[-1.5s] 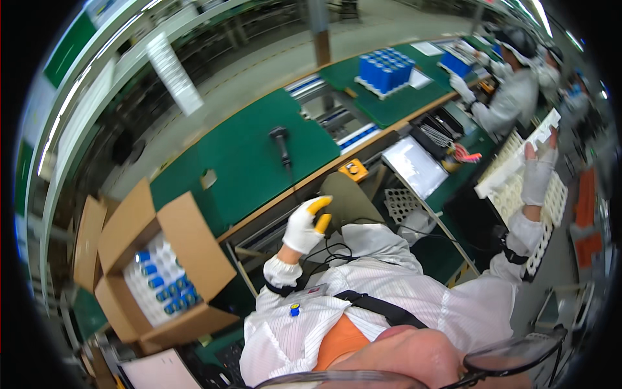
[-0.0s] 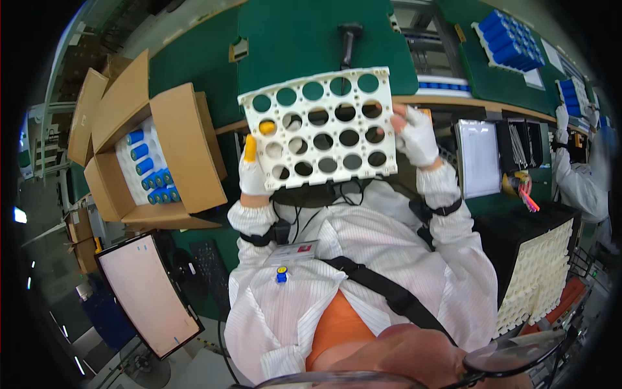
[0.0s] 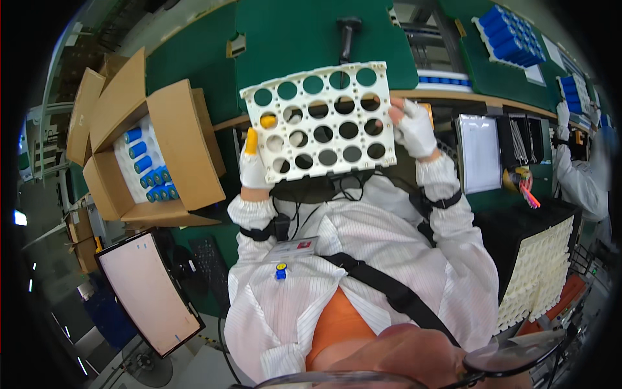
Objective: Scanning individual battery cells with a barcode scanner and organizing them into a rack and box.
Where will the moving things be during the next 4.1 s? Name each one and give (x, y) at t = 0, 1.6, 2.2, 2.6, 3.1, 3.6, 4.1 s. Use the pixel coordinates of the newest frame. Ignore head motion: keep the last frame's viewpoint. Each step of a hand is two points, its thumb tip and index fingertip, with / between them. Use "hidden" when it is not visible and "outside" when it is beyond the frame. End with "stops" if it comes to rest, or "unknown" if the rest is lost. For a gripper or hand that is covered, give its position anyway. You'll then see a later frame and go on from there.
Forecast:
white plastic cell rack with round holes: (321, 124) (298, 123) (283, 105) (253, 63) (274, 64) (252, 112) (252, 112)
black barcode scanner: (347, 37) (347, 37) (347, 37) (351, 32) (390, 63) (370, 44) (371, 45)
left hand: (250, 132)/(271, 120) (295, 137)/(296, 119) (312, 137)/(303, 109) (284, 93)/(254, 78) (295, 75)/(278, 58) (260, 189)/(258, 187) (226, 192)/(210, 198)
right hand: (388, 109)/(380, 101) (410, 89)/(396, 84) (370, 59)/(364, 48) (338, 52)/(361, 21) (382, 47)/(382, 50) (366, 48)/(368, 52) (365, 45)/(367, 51)

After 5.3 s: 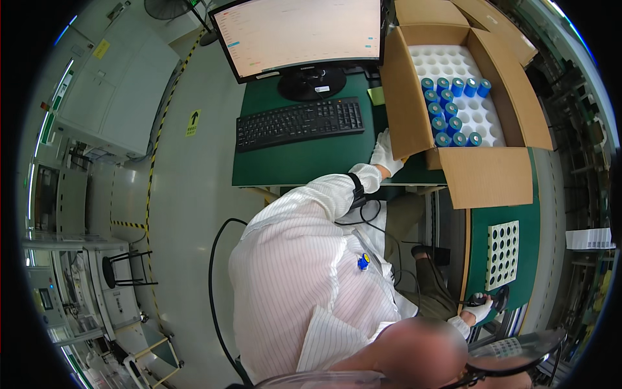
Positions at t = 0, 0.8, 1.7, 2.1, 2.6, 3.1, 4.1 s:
black barcode scanner: (490, 300) (490, 300) (489, 300) (489, 301) (491, 314) (577, 286) (527, 280)
right hand: (490, 295)/(486, 297) (490, 296)/(485, 297) (489, 296)/(485, 296) (489, 296)/(485, 298) (493, 298)/(491, 300) (569, 281)/(571, 280) (529, 274)/(531, 269)

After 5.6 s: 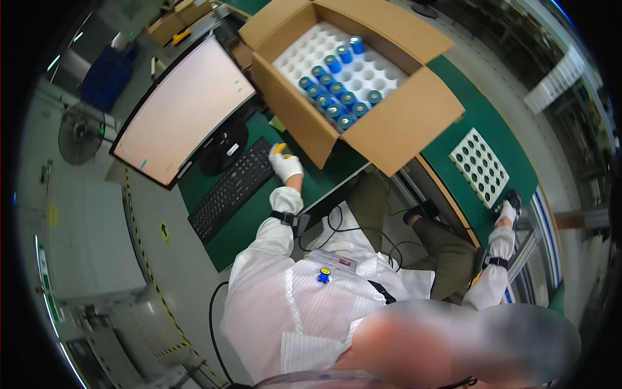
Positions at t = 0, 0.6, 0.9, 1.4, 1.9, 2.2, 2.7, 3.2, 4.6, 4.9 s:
blue cylindrical battery cell: (374, 97) (374, 97) (377, 95) (377, 95) (371, 77) (419, 93) (505, 145) (490, 135) (490, 133) (495, 131)
left hand: (288, 156)/(280, 144) (372, 105)/(368, 95) (372, 101)/(364, 91) (373, 101)/(367, 87) (357, 72)/(343, 62) (381, 83)/(385, 79) (359, 107)/(361, 88) (356, 121)/(359, 105) (361, 115)/(363, 104) (363, 115)/(358, 99)
right hand: (504, 199)/(505, 199) (510, 199)/(525, 207) (493, 218)/(509, 213) (486, 222)/(492, 216) (491, 206)/(494, 199) (451, 132)/(445, 121) (508, 137)/(508, 144) (484, 126)/(495, 131) (495, 131)/(503, 125) (462, 145)/(468, 130)

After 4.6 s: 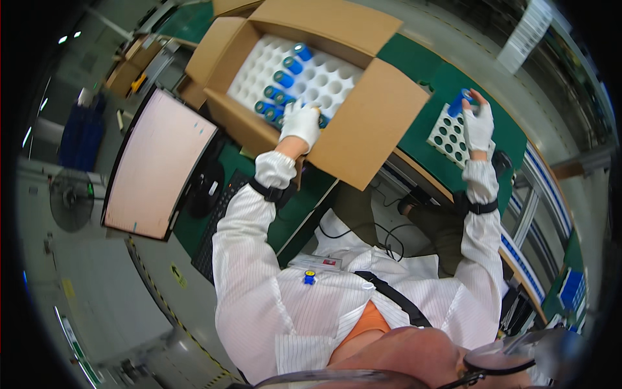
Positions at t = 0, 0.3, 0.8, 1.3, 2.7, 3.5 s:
blue cylindrical battery cell: (324, 121) (316, 119) (319, 98) (466, 113) (454, 108) (461, 108)
blue cylindrical battery cell: (308, 140) (308, 140) (308, 140) (308, 140) (306, 134) (311, 96)
left hand: (319, 125)/(318, 113) (320, 125)/(311, 110) (282, 90)/(305, 90) (310, 117)/(305, 99) (297, 144)/(296, 130) (304, 117)/(305, 104)
right hand: (464, 101)/(470, 91) (428, 131)/(431, 113) (360, 129)/(369, 91) (474, 111)/(480, 108) (446, 104)/(462, 110) (376, 116)/(391, 87)

